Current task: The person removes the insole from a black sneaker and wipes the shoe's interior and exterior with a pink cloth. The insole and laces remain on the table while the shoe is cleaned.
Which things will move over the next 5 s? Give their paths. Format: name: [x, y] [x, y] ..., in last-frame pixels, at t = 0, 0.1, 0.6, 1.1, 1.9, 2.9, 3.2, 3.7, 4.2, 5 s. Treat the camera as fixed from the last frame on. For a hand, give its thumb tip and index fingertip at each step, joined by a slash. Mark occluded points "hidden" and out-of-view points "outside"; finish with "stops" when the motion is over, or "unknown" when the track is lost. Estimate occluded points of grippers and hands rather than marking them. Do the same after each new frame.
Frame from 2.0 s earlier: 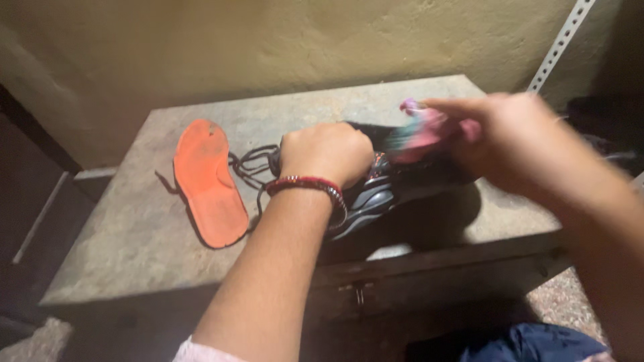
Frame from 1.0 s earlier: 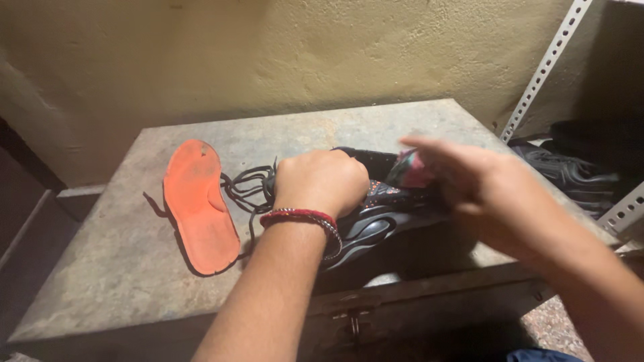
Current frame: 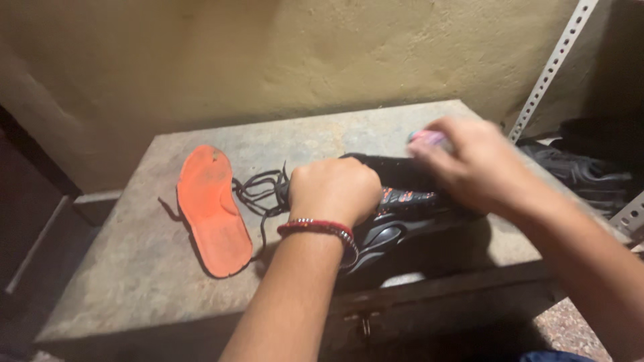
black sneaker: [387, 208] [388, 209] [387, 211] [406, 217] [408, 223] [403, 229] [401, 231] [404, 225] [402, 229] [403, 222]
pink cloth: [427, 140] [413, 156] [422, 187] [448, 185] [428, 166] [388, 173] [405, 195] [425, 181] [419, 203] [400, 167]
left hand: [359, 182]/[356, 188] [360, 185]/[357, 190] [362, 180]/[356, 195] [379, 187]/[364, 213] [385, 195]/[368, 227] [380, 199]/[366, 188] [372, 198]/[366, 188] [369, 193]/[364, 189] [368, 197]/[361, 191] [369, 191]/[363, 188]
right hand: [421, 145]/[425, 136] [437, 179]/[421, 167] [442, 220]/[435, 193] [452, 198]/[443, 178] [416, 164]/[416, 164] [397, 187]/[385, 164] [409, 177]/[401, 174] [399, 185]/[390, 163] [426, 191]/[423, 180] [408, 172]/[399, 179]

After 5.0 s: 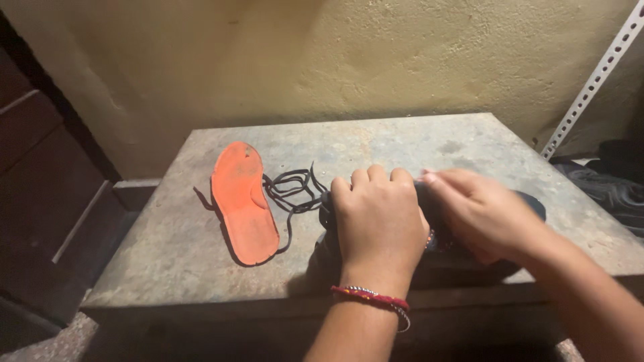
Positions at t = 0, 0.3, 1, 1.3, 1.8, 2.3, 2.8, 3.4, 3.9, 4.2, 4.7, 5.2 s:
black sneaker: [433, 229] [422, 218] [409, 211] [400, 215] [404, 212] [409, 215] [430, 218] [428, 213] [426, 212] [433, 217] [419, 210] [425, 214]
pink cloth: [431, 176] [441, 174] [442, 228] [432, 245] [434, 198] [447, 204] [512, 183] [466, 197] [468, 192] [492, 198] [441, 202] [491, 189]
left hand: [400, 196]/[395, 194] [432, 226]/[339, 169] [407, 236]/[354, 186] [404, 227]/[361, 179] [416, 231]/[358, 183] [419, 232]/[357, 184] [420, 229]/[359, 183] [424, 227]/[364, 171] [423, 224]/[364, 173] [423, 224]/[363, 173] [423, 225]/[360, 173] [404, 237]/[327, 121]
right hand: [440, 181]/[429, 188] [441, 160]/[437, 158] [401, 169]/[395, 172] [401, 190]/[393, 180] [440, 193]/[438, 177] [461, 230]/[462, 200] [491, 225]/[496, 190] [467, 234]/[470, 216] [470, 233]/[470, 198] [510, 255]/[497, 205] [467, 256]/[448, 209] [494, 235]/[493, 191]

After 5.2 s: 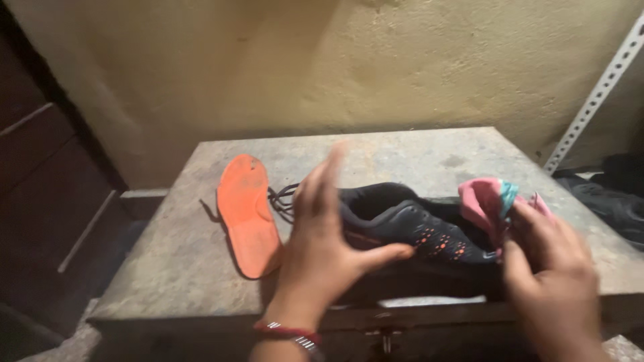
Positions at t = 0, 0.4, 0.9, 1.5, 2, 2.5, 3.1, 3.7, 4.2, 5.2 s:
black sneaker: [431, 231] [427, 229] [423, 226] [422, 223] [423, 223] [421, 224] [419, 223] [416, 231] [419, 227] [419, 226]
pink cloth: [495, 204] [474, 216] [467, 226] [495, 237] [472, 218] [422, 187] [417, 184] [375, 188] [391, 185] [390, 179]
left hand: [410, 252]/[334, 140] [389, 263]/[288, 170] [390, 269]/[328, 177] [396, 268]/[342, 182] [394, 268]/[342, 185] [396, 269]/[346, 189] [394, 265]/[327, 188] [391, 265]/[315, 187] [394, 266]/[323, 190] [394, 266]/[327, 190]
right hand: [499, 250]/[497, 206] [491, 257]/[491, 209] [464, 271]/[467, 226] [499, 235]/[502, 207] [498, 255]/[480, 212] [446, 199]/[422, 189] [426, 180]/[412, 183] [400, 193]/[383, 190] [399, 191]/[386, 192] [384, 182]/[376, 185]

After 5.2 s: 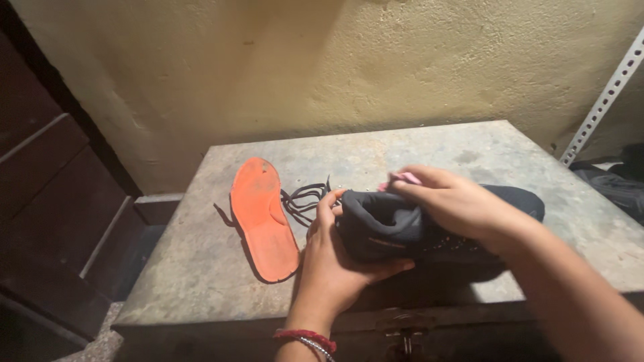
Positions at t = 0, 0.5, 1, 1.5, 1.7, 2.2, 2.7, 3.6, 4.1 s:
black sneaker: [435, 227] [434, 227] [437, 231] [430, 229] [432, 226] [436, 225] [432, 221] [426, 211] [430, 223]
pink cloth: [402, 180] [464, 200] [388, 201] [448, 212] [487, 213] [484, 219] [465, 255] [450, 232] [442, 175]
right hand: [398, 183]/[388, 186] [473, 205]/[447, 183] [378, 191]/[357, 195] [459, 220]/[432, 200] [487, 215]/[467, 193] [497, 242]/[496, 217] [459, 273]/[453, 238] [449, 260]/[423, 229] [437, 176]/[432, 173]

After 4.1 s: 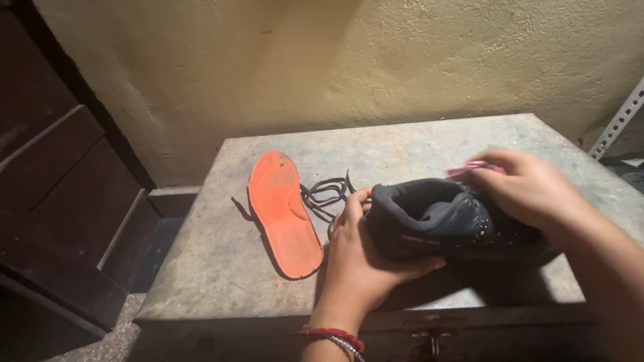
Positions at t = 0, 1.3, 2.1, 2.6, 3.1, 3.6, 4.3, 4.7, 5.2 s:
black sneaker: [465, 219] [476, 215] [470, 225] [469, 222] [476, 223] [473, 220] [487, 207] [475, 218] [457, 223]
pink cloth: [473, 169] [457, 217] [515, 203] [507, 205] [611, 163] [510, 234] [427, 233] [537, 223] [475, 214]
left hand: [442, 265]/[370, 191] [436, 271]/[346, 179] [442, 273]/[348, 179] [444, 270]/[348, 180] [444, 270]/[350, 177] [444, 271]/[352, 177] [432, 267]/[353, 180] [444, 269]/[364, 181] [445, 268]/[367, 185]
right hand: [468, 170]/[462, 166] [492, 269]/[455, 256] [537, 216]/[502, 190] [500, 233]/[469, 207] [585, 144]/[588, 117] [522, 267]/[487, 216] [438, 295]/[408, 257] [555, 259]/[526, 215] [479, 226]/[462, 179]

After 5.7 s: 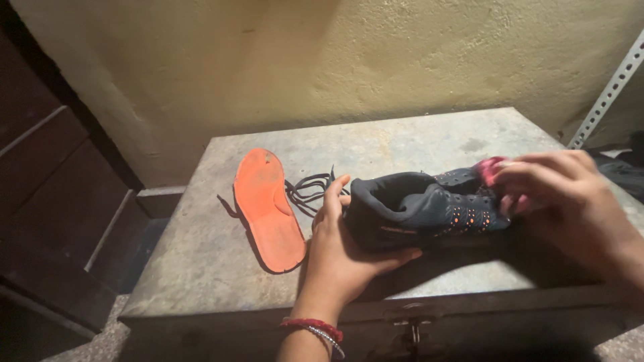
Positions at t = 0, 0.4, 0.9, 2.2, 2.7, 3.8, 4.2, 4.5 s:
black sneaker: [445, 207] [419, 218] [444, 207] [438, 221] [443, 214] [449, 202] [452, 209] [444, 214]
pink cloth: [501, 183] [435, 200] [562, 157] [455, 153] [441, 181] [412, 243] [524, 209] [475, 194]
left hand: [417, 256]/[344, 176] [418, 256]/[342, 176] [413, 258]/[341, 177] [418, 257]/[327, 172] [417, 255]/[328, 173] [410, 257]/[337, 173] [422, 257]/[344, 174] [417, 258]/[342, 179]
right hand: [525, 208]/[503, 182] [477, 231]/[440, 195] [550, 176]/[545, 141] [358, 180]/[354, 182] [435, 188]/[412, 180] [433, 275]/[416, 236] [527, 242]/[514, 215] [494, 193]/[475, 169]

